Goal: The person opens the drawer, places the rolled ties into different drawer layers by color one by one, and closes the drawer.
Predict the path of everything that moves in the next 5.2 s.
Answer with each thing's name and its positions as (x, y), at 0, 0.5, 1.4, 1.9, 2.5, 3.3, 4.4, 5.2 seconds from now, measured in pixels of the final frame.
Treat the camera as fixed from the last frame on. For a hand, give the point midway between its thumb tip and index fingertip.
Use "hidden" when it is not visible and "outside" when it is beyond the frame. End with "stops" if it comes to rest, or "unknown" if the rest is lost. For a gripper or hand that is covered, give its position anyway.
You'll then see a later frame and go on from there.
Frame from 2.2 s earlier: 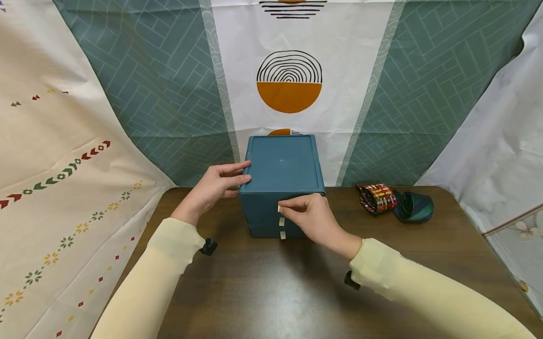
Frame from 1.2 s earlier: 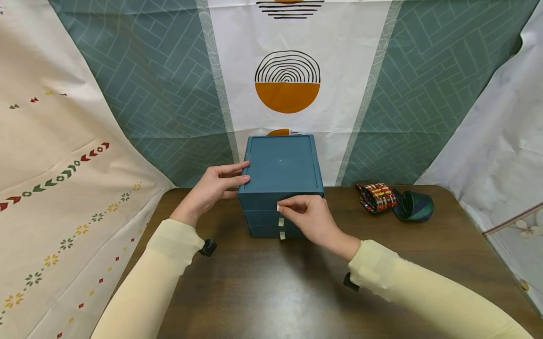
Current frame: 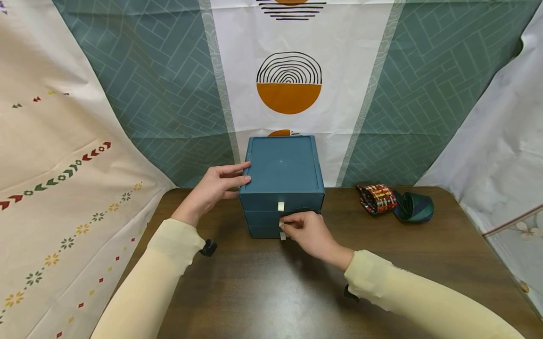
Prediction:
teal plastic drawer with white pull tab: (276, 219) (276, 219) (276, 221) (277, 223) (277, 225) (278, 226) (280, 230) (281, 235)
right hand: (278, 224) (277, 223) (277, 226) (276, 230) (276, 233) (276, 239) (276, 250) (276, 261)

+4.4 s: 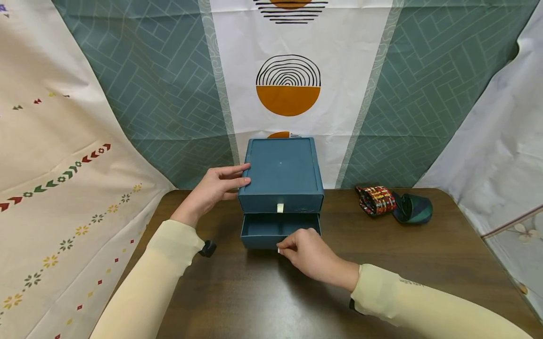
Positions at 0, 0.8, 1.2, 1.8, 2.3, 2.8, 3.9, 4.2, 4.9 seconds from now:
teal plastic drawer with white pull tab: (279, 232) (280, 237) (280, 240) stops
right hand: (276, 251) (275, 262) (275, 269) (274, 277) (273, 283) (293, 198) (382, 177) (385, 186) (379, 193)

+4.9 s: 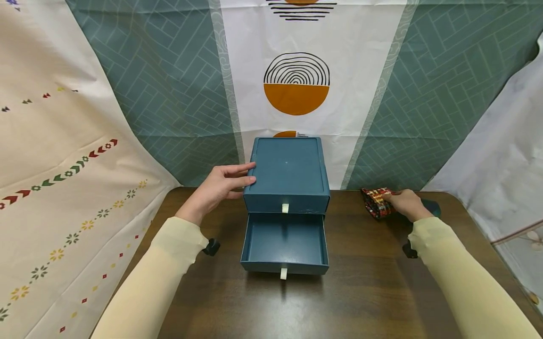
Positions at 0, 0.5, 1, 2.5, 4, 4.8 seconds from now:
red and yellow patterned rolled tie: (378, 202) (376, 204) (376, 204) (376, 202) (364, 150) (323, 190)
right hand: (387, 195) (380, 202) (377, 204) (374, 195) (364, 142) (317, 182)

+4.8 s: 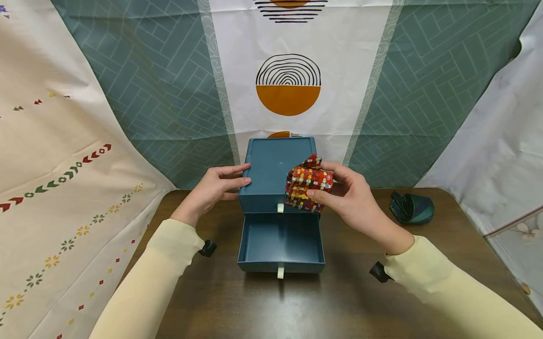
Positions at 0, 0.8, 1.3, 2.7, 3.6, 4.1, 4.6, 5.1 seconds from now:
red and yellow patterned rolled tie: (308, 186) (281, 232) (271, 239) stops
right hand: (310, 181) (278, 227) (266, 236) (269, 233) (272, 228) (274, 225) stops

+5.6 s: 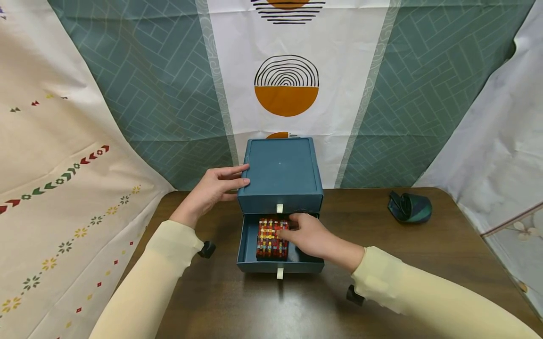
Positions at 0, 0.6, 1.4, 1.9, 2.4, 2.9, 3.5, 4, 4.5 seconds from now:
right hand: (281, 224) (280, 232) (272, 266) (273, 277) (273, 276) (274, 278) (275, 275) (275, 274) (275, 270)

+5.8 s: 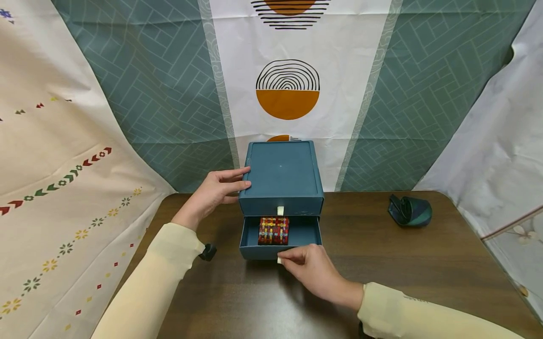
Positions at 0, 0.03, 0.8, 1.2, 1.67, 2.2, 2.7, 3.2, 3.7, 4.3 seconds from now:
teal plastic drawer with white pull tab: (281, 239) (281, 239) (281, 235) (281, 233) (280, 231) (279, 229) (279, 227) stops
right hand: (276, 260) (276, 260) (277, 251) (277, 245) (279, 239) (278, 238) (278, 235) (278, 231) stops

